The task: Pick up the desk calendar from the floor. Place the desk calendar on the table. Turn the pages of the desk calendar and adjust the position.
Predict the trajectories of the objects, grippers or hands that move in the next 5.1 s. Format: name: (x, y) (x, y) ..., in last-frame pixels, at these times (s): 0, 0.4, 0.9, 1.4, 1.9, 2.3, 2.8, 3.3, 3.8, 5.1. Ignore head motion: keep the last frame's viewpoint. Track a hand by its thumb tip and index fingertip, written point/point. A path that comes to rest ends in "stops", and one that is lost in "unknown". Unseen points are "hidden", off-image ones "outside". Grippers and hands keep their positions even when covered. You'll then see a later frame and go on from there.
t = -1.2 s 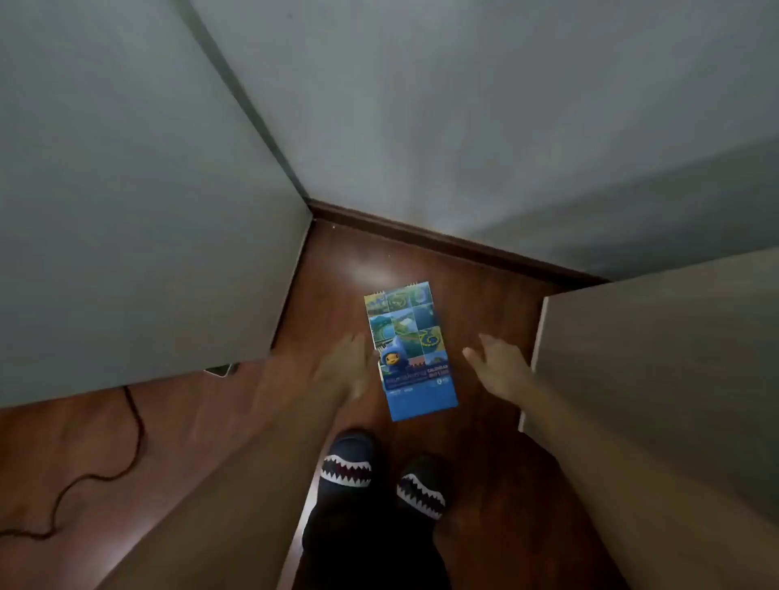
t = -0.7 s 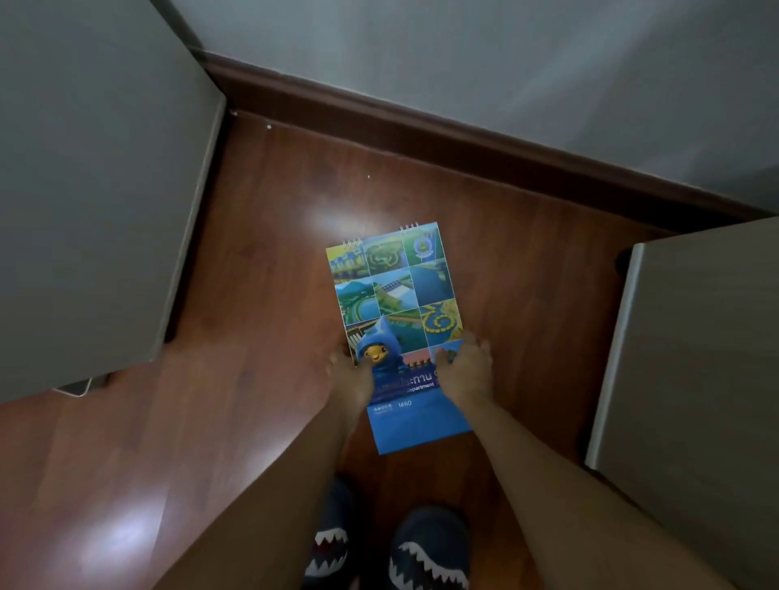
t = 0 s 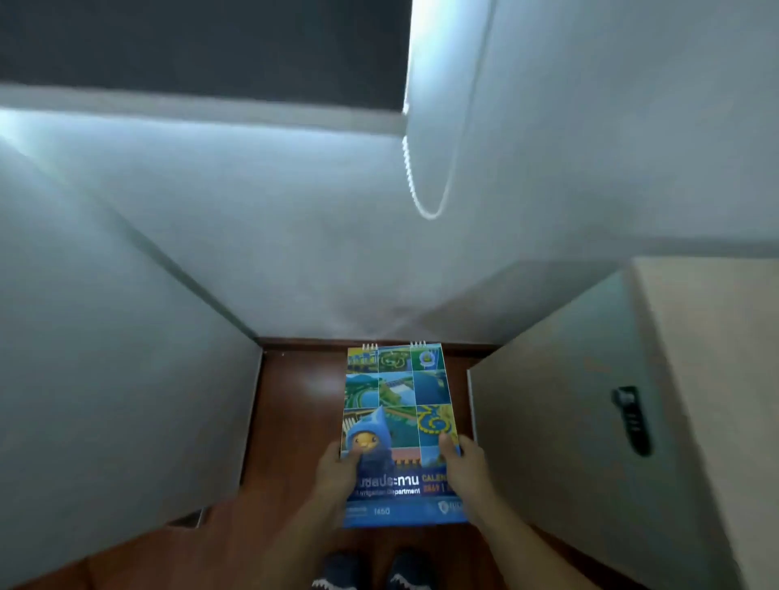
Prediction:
blue spiral-bound desk calendar: (400, 432) (677, 458) hidden hidden hidden hidden hidden hidden hidden hidden
left hand: (361, 450)/(362, 453) (527, 479)/(524, 452) unknown
right hand: (438, 431)/(438, 453) outside unknown

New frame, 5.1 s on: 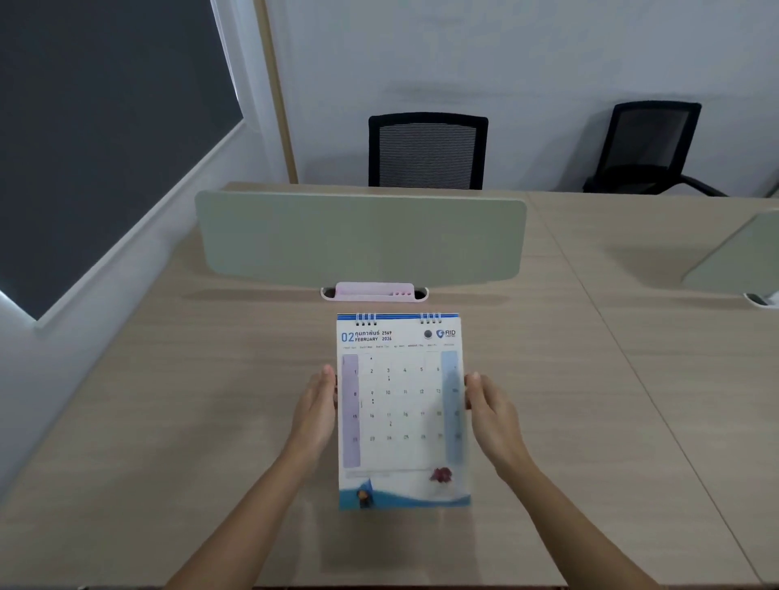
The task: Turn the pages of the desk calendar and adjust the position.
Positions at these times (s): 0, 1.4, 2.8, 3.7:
blue spiral-bound desk calendar: (402, 401) (403, 411) (453, 327) (489, 273)
left hand: (329, 366)/(352, 390) (348, 394)/(349, 405) (410, 322)/(420, 308) (456, 270)/(457, 267)
right hand: (475, 371)/(458, 395) (459, 391)/(467, 390) (500, 346)/(496, 342) (528, 283)/(522, 282)

